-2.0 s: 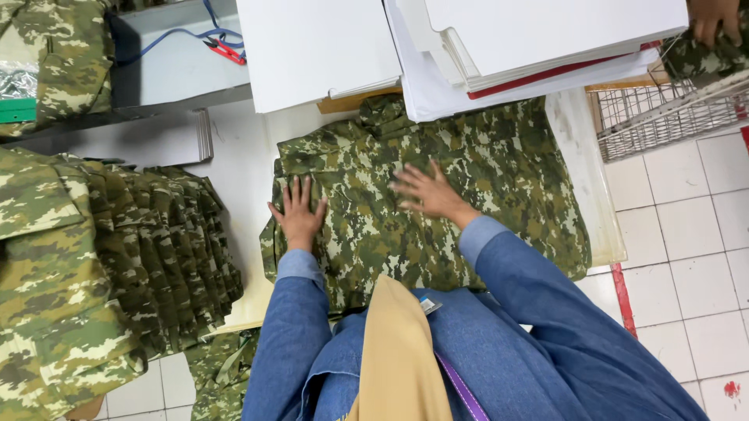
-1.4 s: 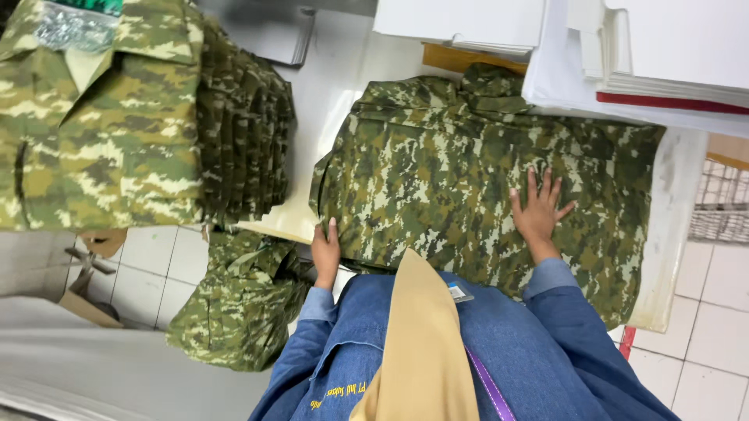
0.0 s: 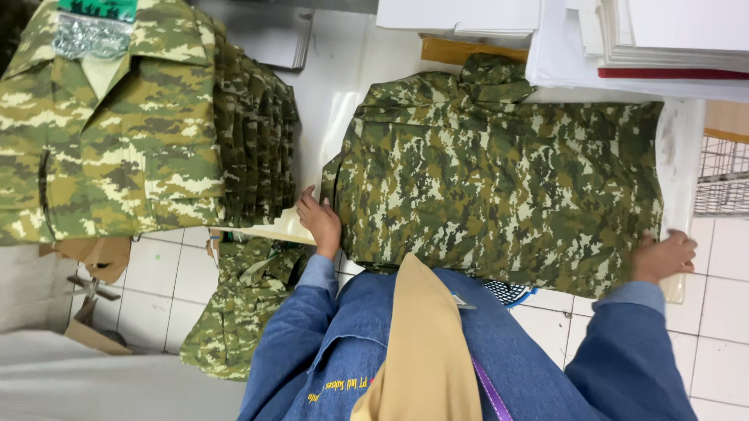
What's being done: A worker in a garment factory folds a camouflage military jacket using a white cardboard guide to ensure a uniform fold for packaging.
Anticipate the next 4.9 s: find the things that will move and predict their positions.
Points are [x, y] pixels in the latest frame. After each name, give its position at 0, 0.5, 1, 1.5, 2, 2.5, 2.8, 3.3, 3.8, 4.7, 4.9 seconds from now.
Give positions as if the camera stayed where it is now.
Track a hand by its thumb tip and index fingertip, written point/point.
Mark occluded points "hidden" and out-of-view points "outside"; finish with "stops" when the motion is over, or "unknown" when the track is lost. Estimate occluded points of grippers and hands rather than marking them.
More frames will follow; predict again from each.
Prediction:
camouflage jacket: [497, 181] [496, 180] [496, 180] [496, 180] [496, 180] [516, 179] [521, 178] [507, 179] [507, 179] [511, 202] [509, 205]
white cardboard folding guide: [691, 23] [745, 22] outside [501, 124] [446, 183] [423, 192] [423, 195] [408, 193] [406, 191] [411, 219] [411, 219]
left hand: [331, 206]/[320, 195] [380, 153]/[371, 135] [386, 174]/[382, 152] [396, 195]/[404, 185] [351, 191]/[330, 172] [344, 191]/[322, 177] [336, 186]/[326, 175] [347, 188]/[341, 168] [378, 198]/[362, 167] [373, 183]/[381, 166] [382, 204]/[383, 170]
right hand: [645, 232]/[672, 233] [631, 62]/[623, 52] outside [409, 204]/[408, 203] [507, 186]/[512, 174] [489, 186]/[491, 178] [491, 189]/[491, 180] [462, 195]/[469, 186] [455, 194]/[459, 174] [497, 180]/[481, 175] [572, 140]/[560, 127]

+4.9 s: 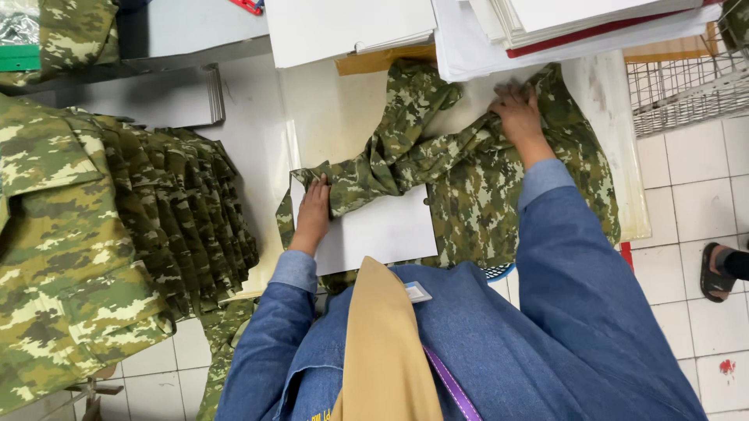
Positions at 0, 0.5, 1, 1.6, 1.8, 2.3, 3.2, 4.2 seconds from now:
camouflage jacket: [462, 193] [457, 199] [445, 200] [453, 205] [452, 205] [456, 203] [455, 204] [447, 206]
left hand: [340, 229]/[331, 195] [340, 240]/[334, 211] [343, 239]/[341, 215] [331, 239]/[334, 229] [331, 240]/[332, 226] [342, 236]/[335, 227] [352, 266]/[349, 249] [341, 237]/[334, 230]
right hand: [501, 115]/[486, 106] [552, 181]/[549, 150] [448, 122]/[425, 111] [574, 202]/[585, 188] [535, 224]/[558, 217] [532, 143]/[568, 125] [414, 296]/[425, 280] [440, 220]/[436, 200]

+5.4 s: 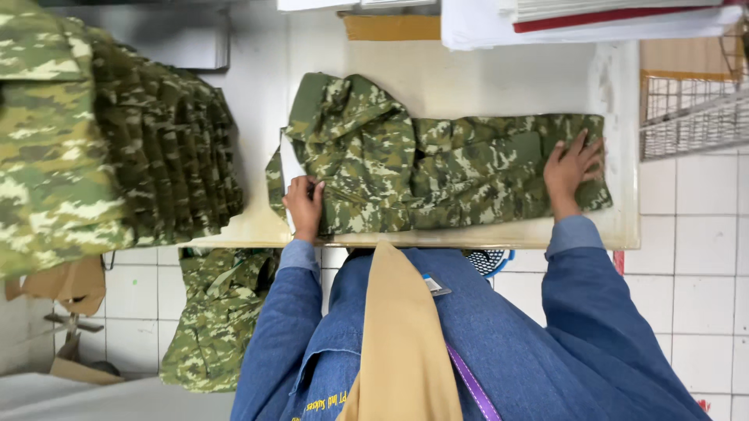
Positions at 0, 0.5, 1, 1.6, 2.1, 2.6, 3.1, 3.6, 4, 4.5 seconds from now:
camouflage jacket: [439, 170] [432, 172] [437, 174] [429, 168] [422, 164] [411, 163] [406, 163] [413, 165] [428, 174] [435, 171]
left hand: [324, 189]/[315, 190] [328, 185]/[312, 182] [321, 187]/[313, 188] [323, 185]/[314, 187] [322, 182]/[313, 185] [327, 186]/[307, 181] [327, 183]/[298, 176] [326, 185]/[307, 174] [327, 191]/[316, 172] [328, 200]/[344, 195]
right hand: [557, 144]/[577, 126] [339, 134]/[330, 130] [544, 174]/[556, 163] [436, 21]/outside [431, 12]/outside [316, 183]/[312, 182] [323, 189]/[303, 182] [313, 182]/[315, 184] [383, 165]/[376, 154] [503, 171]/[506, 176]

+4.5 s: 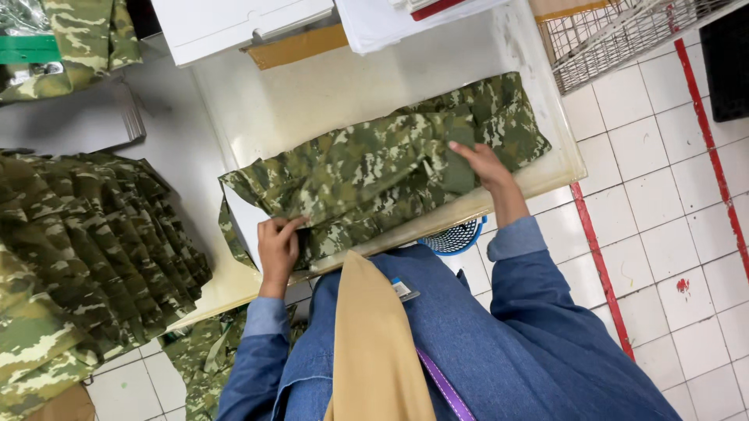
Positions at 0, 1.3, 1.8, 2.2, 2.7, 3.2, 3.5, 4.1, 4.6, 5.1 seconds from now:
camouflage jacket: [386, 173] [333, 177] [289, 159] [295, 155] [297, 149] [303, 150] [314, 176] [319, 180] [322, 181] [334, 188]
white cardboard folding guide: [246, 220] [272, 168] hidden hidden hidden hidden hidden hidden hidden hidden
left hand: [295, 237]/[309, 227] [374, 233]/[373, 221] [313, 230]/[303, 230] [297, 218]/[283, 220] [330, 211]/[310, 187] [324, 210]/[311, 187] [278, 201]/[265, 202] [265, 168]/[253, 177] [299, 189]/[270, 153] [297, 189]/[279, 174]
right hand: [448, 152]/[452, 155] [285, 162]/[305, 139] [321, 148]/[317, 117] [359, 177]/[384, 189] [331, 196]/[324, 167] [333, 199]/[327, 168] [348, 150]/[358, 134] [311, 143]/[326, 138] [321, 157]/[300, 123] [323, 149]/[326, 138]

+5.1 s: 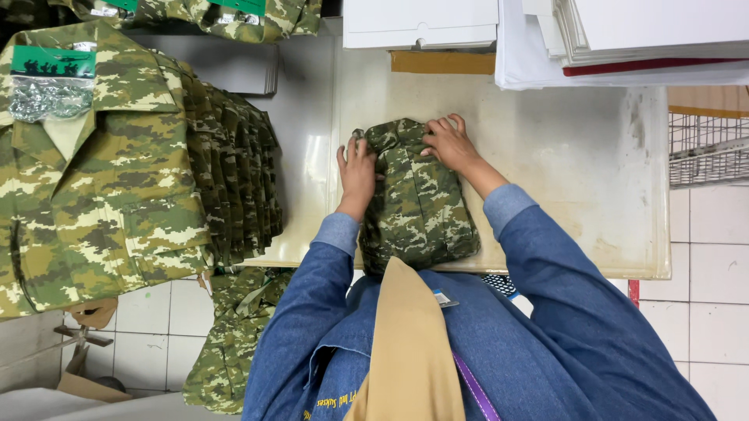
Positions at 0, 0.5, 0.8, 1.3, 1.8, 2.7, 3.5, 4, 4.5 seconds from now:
camouflage jacket: [415, 196] [439, 211] [443, 211] [442, 209] [435, 212] [434, 217] [432, 201] stops
white cardboard folding guide: hidden [395, 179] [393, 180] [389, 187] [386, 180] [379, 191] [379, 162] [379, 162] hidden
left hand: [383, 186]/[374, 167] [424, 223]/[406, 215] [413, 225]/[400, 216] [385, 243]/[386, 243] [418, 198]/[402, 187] [405, 229]/[405, 218] [415, 199]/[401, 173] [409, 187]/[395, 169] [406, 179]/[383, 161]
right hand: [421, 159]/[428, 150] [404, 172]/[410, 164] [396, 163]/[406, 148] [403, 132]/[409, 144] [395, 142]/[397, 152] [376, 163]/[391, 166] [429, 40]/[430, 18] [441, 21]/[449, 6] [402, 160]/[400, 154]

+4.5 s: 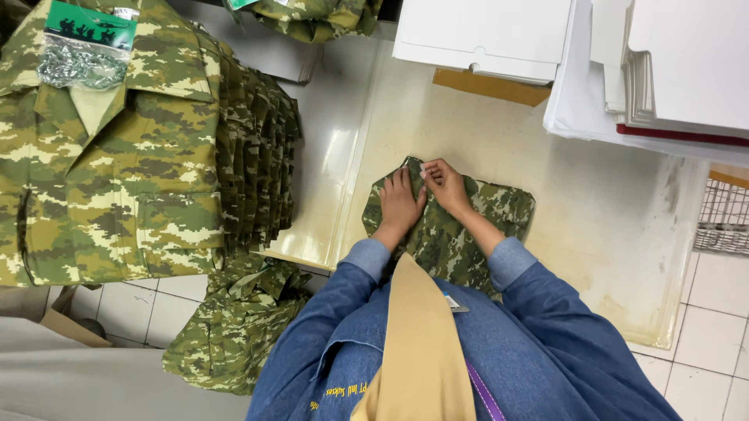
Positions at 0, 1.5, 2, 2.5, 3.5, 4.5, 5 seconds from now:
white cardboard folding guide: hidden [406, 167] [409, 163] [394, 189] [391, 197] [394, 187] [404, 187]
small clear plastic clip: hidden hidden hidden [409, 225] [406, 221] [372, 232] hidden
left hand: [426, 197]/[407, 174] [409, 181]/[404, 177] [411, 180]/[408, 172] [390, 246]/[382, 229] [390, 245]/[385, 242] [379, 241]/[379, 242] [423, 256]/[421, 226]
right hand: [427, 178]/[426, 171] [448, 82]/[451, 64] [481, 40]/[483, 32] [412, 229]/[411, 223] [403, 228]/[403, 223] [381, 241]/[379, 235] [507, 247]/[529, 242]

